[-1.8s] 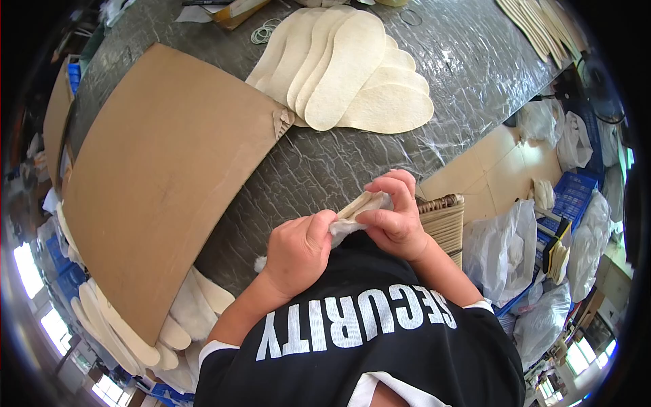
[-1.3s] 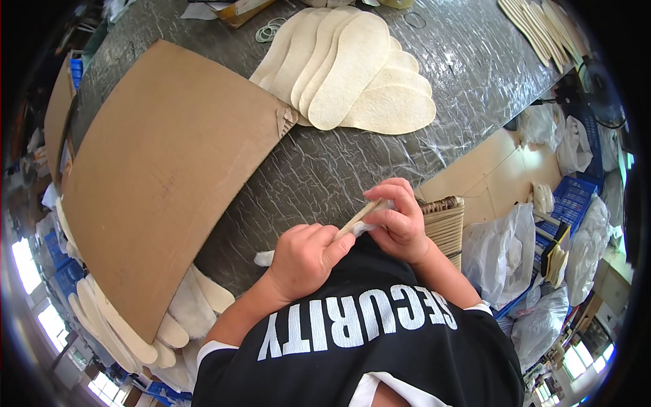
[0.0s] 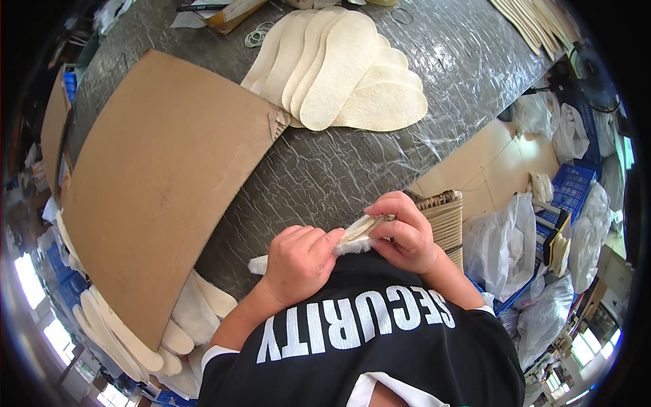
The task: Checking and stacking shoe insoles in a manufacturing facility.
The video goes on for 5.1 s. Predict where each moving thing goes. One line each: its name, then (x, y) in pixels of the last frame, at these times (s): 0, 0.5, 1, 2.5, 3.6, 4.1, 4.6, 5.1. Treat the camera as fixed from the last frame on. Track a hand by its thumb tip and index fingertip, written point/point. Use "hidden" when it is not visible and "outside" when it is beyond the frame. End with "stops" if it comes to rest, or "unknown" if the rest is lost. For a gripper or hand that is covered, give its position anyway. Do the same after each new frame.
fleece-lined cream insole: (344, 240) (343, 242) (329, 248) (335, 245) (342, 193) (329, 204) (34, 249) (101, 335)
large brown cardboard sheet: (161, 183) (161, 183) (161, 183) (161, 183) (161, 183) (161, 183) (161, 183) (160, 156)
left hand: (328, 252)/(340, 234) (331, 255)/(343, 238) (327, 265)/(348, 257) (342, 305)/(346, 295) (335, 230)/(308, 187) (313, 243)/(297, 196) (47, 270)/(37, 281) (237, 197)/(237, 148)
right hand: (368, 244)/(375, 232) (371, 239)/(377, 234) (376, 269)/(393, 235) (356, 268)/(346, 250) (349, 214)/(351, 161) (402, 156)/(407, 128) (382, 143)/(389, 125) (366, 118)/(372, 108)

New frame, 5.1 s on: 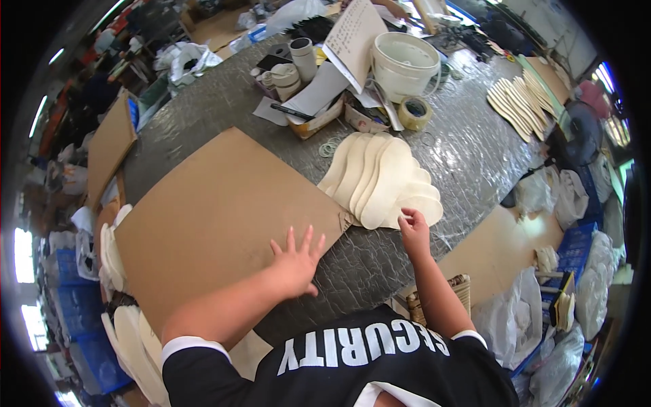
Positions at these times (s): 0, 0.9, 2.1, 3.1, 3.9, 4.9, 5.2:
large brown cardboard sheet: (224, 224) (298, 187) (572, 346) (598, 344) (589, 321) hidden hidden
left hand: (303, 270)/(308, 234) (186, 347)/(248, 265) outside (493, 324)/(495, 311) (445, 360)/(447, 354) outside outside
right hand: (397, 220)/(401, 212) (447, 247)/(415, 239) outside/(530, 397) (582, 363)/(582, 366) (552, 341)/(547, 339) (432, 317)/(431, 309) (420, 304)/(423, 294)

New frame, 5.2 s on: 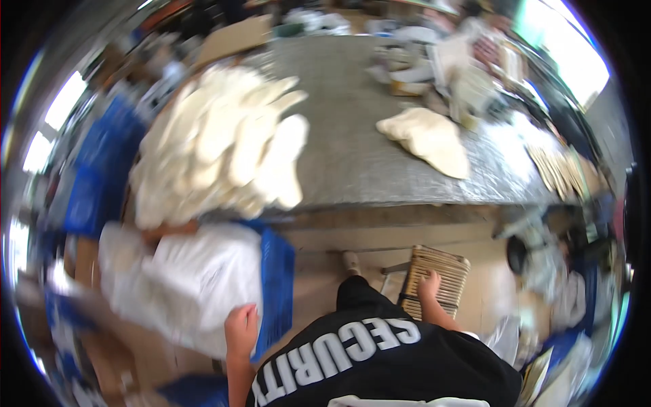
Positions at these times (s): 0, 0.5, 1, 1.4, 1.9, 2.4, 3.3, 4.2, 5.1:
fanned stack of flat cream insoles: (429, 139) (437, 142) (465, 150) stops
fleece-lined cream insole: (282, 156) (282, 156) (289, 149) (316, 164) (331, 183) (357, 194) (358, 190) hidden hidden
fleece-lined cream insole: (251, 146) (251, 146) (251, 146) (251, 146) (282, 134) (353, 175) (346, 179) hidden hidden
yellowish fleece-lined insole: hidden hidden hidden (293, 151) (293, 151) (293, 151) (294, 150) (341, 171) hidden
fleece-lined cream insole: hidden hidden hidden hidden hidden hidden hidden (277, 171) (335, 184)
left hand: (254, 310)/(255, 307) (331, 206)/(332, 201) (270, 179)/(265, 171) (299, 192)/(290, 185) (267, 175)/(256, 166) (339, 197)/(337, 189) (292, 184)/(282, 176) (318, 190)/(306, 177) (293, 201)/(280, 194)
right hand: (421, 279)/(427, 273) (391, 158)/(393, 134) (429, 171)/(421, 157) (314, 174)/(320, 166) (340, 186)/(335, 177) (365, 168)/(354, 172) (355, 193)/(352, 191) (353, 192)/(347, 189) (347, 191)/(342, 189)

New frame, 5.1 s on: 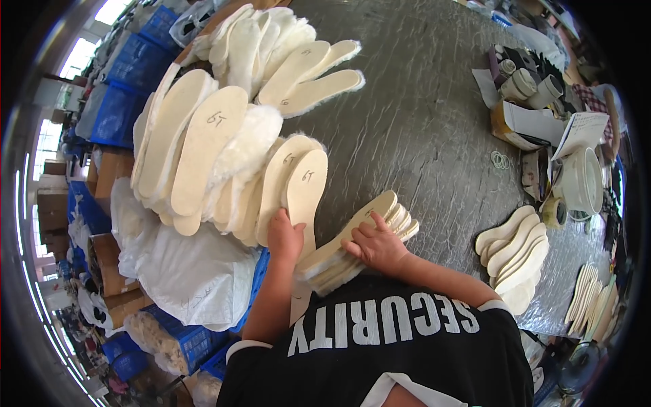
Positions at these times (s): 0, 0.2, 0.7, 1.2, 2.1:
fleece-lined cream insole: (303, 201) (331, 210) (344, 225) (349, 229) hidden
fleece-lined cream insole: (275, 185) (275, 185) (275, 185) (291, 186) (337, 224)
fleece-lined cream insole: hidden hidden hidden (257, 190) (296, 188)
left hand: (299, 223)/(285, 212) (306, 219)/(304, 207) (323, 231)/(326, 221) (297, 219)/(272, 187) (297, 215)/(282, 186)
right hand: (358, 250)/(353, 245) (359, 250)/(353, 244) (354, 245)/(338, 234) (356, 253)/(345, 246) (351, 241)/(339, 230)

